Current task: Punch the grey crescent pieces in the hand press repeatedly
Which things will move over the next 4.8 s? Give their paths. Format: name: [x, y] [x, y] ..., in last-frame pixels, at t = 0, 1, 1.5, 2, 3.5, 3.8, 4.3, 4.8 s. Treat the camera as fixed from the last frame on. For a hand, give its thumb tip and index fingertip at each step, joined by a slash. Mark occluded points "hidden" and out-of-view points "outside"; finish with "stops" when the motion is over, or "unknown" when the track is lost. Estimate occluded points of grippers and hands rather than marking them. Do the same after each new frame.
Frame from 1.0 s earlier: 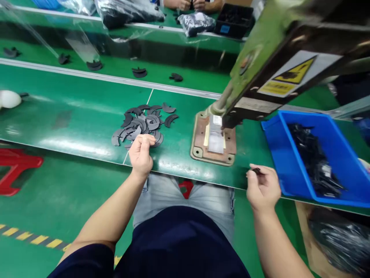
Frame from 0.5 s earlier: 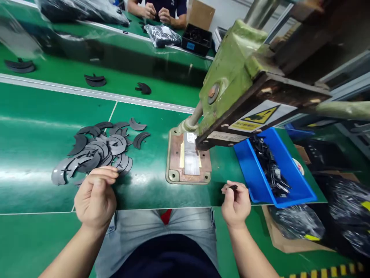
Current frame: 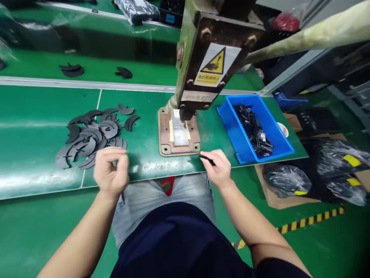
tape-wrapped press lever: [309, 37] [309, 37] [343, 44] [254, 114] [256, 117] [256, 116] [258, 114] [256, 117]
small black plastic strip: [207, 159] [173, 146] [179, 123] [177, 123] hidden hidden hidden hidden
left hand: [128, 157]/[127, 158] [167, 151]/[168, 148] [172, 127]/[177, 126] [165, 121]/[170, 118] [180, 118]/[168, 123] [181, 122]/[175, 125] [180, 121]/[176, 124] [182, 125]/[174, 124]
right hand: [202, 159]/[201, 153] [221, 155]/[229, 135] outside [257, 183]/[251, 172] [254, 169]/[259, 167] [256, 168]/[258, 167] [256, 170]/[260, 167] [256, 172]/[255, 169]

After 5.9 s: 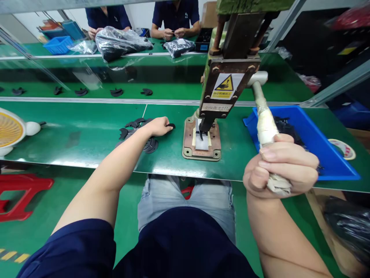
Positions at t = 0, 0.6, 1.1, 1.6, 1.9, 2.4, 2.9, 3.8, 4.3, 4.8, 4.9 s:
tape-wrapped press lever: [266, 125] [265, 124] [266, 124] [304, 87] [347, 46] stops
small black plastic strip: hidden hidden hidden [200, 134] [201, 144] [212, 165] [213, 170] [205, 166] hidden hidden hidden
grey crescent piece: [201, 131] [201, 131] [201, 131] [199, 132] [194, 145] [203, 170] [206, 180] [199, 168] [175, 114] [158, 88] [158, 88]
grey crescent piece: [171, 127] [193, 130] [193, 131] [193, 134] [189, 142] [195, 162] [197, 168] [196, 168] [173, 116] hidden hidden
left hand: [174, 130]/[168, 128] [197, 130]/[192, 132] [199, 131]/[193, 133] [199, 130]/[193, 133] [195, 140]/[186, 144] [207, 160]/[195, 164] [209, 167]/[197, 170] [205, 166]/[200, 162] [177, 110]/[173, 113] [174, 136]/[173, 133] [165, 149]/[165, 145]

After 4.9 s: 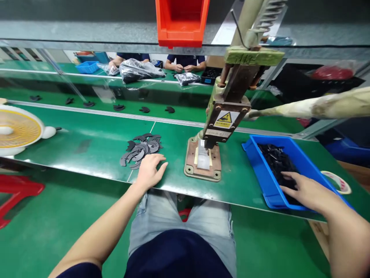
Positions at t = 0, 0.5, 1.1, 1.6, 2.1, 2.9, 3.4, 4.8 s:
tape-wrapped press lever: [298, 109] [298, 109] [298, 109] [298, 109] [278, 128] [254, 151] [257, 153] [261, 152]
small black plastic strip: hidden [294, 177] [218, 191] [218, 191] [206, 155] [203, 153] [203, 153] hidden
grey crescent piece: hidden hidden hidden hidden hidden [157, 145] [174, 153] [203, 152]
left hand: [168, 165]/[168, 161] [169, 168]/[169, 163] [204, 192]/[208, 185] [200, 189]/[204, 187] [197, 153]/[200, 153] [162, 149]/[162, 144] [174, 157]/[169, 156] [197, 149]/[194, 146]
right hand: [273, 181]/[283, 176] [295, 177]/[294, 174] [211, 192]/[212, 175] [212, 192]/[213, 175] unknown

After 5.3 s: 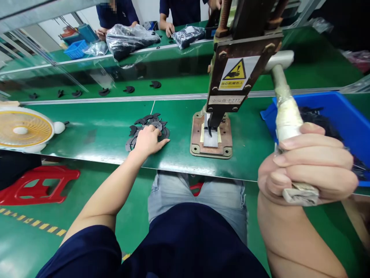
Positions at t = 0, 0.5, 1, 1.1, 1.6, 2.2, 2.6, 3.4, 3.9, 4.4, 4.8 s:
tape-wrapped press lever: [288, 116] [288, 115] [288, 118] [288, 117] [287, 118] [291, 115] outside stops
small black plastic strip: hidden hidden hidden hidden hidden hidden [203, 135] [213, 162] [214, 164] [212, 167] hidden
grey crescent piece: [209, 128] [209, 128] [209, 128] [209, 128] [209, 128] [209, 128] [204, 133] [210, 161] [208, 161] [206, 166] [185, 132]
grey crescent piece: hidden [176, 133] [196, 126] [198, 123] [201, 127] [201, 128] [195, 133] [199, 154] [199, 153] [195, 158] [183, 128]
left hand: [167, 139]/[160, 136] [177, 141]/[171, 141] [198, 130]/[191, 126] [202, 125]/[195, 126] [207, 128]/[199, 128] [208, 129]/[202, 129] [203, 131]/[194, 134] [212, 156]/[200, 157] [211, 153]/[197, 154] [208, 153]/[198, 157] [190, 127]/[185, 130]
right hand: [270, 173]/[281, 173] [270, 173]/[278, 172] [272, 174]/[283, 173] [271, 175]/[282, 173] [271, 174]/[280, 172] [293, 177]/[303, 171] [271, 116]/[278, 103] [203, 159]/[208, 154] [206, 160]/[208, 156] [208, 165]/[207, 162] [227, 167]/[225, 157]

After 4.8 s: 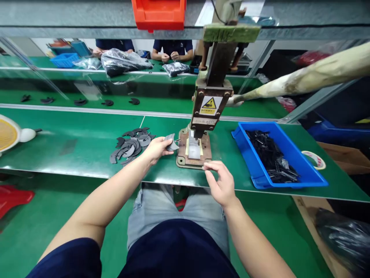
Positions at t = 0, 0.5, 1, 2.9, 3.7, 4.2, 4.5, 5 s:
tape-wrapped press lever: [286, 84] [286, 84] [286, 84] [271, 102] [240, 134] stops
grey crescent piece: [173, 144] [157, 106] stops
grey crescent piece: hidden hidden hidden hidden hidden [144, 140] [145, 142] [160, 143]
left hand: [176, 140]/[172, 143] [169, 121]/[167, 122] [171, 157]/[169, 164] [188, 145]/[191, 144] [173, 139]/[175, 136] [145, 147]/[143, 140] [144, 148]/[146, 140] [155, 143]/[158, 139]
right hand: [207, 174]/[205, 166] [262, 165]/[259, 161] unknown

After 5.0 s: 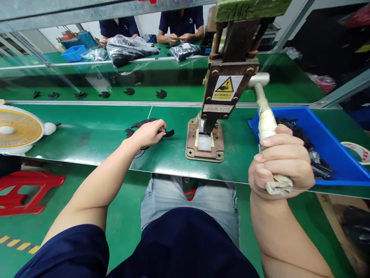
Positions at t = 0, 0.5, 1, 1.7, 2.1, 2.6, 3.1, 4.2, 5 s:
grey crescent piece: [168, 134] [182, 136] [191, 134] [199, 133] [200, 134] [204, 132] stops
grey crescent piece: hidden hidden hidden hidden hidden hidden [147, 119] [193, 131] [197, 132]
left hand: [163, 134]/[166, 131] [182, 139]/[184, 134] [195, 127]/[187, 128] [207, 132]/[199, 131] [207, 135]/[202, 133] [155, 123]/[155, 120] [145, 127]/[150, 119] [198, 135]/[194, 133] [201, 132]/[192, 135]
right hand: [255, 166]/[261, 169] [259, 168]/[263, 170] [258, 167]/[260, 169] [260, 172]/[259, 170] [259, 168]/[261, 170] [255, 167]/[264, 167] [255, 166]/[267, 168] [257, 166]/[263, 169] [259, 166]/[265, 170]

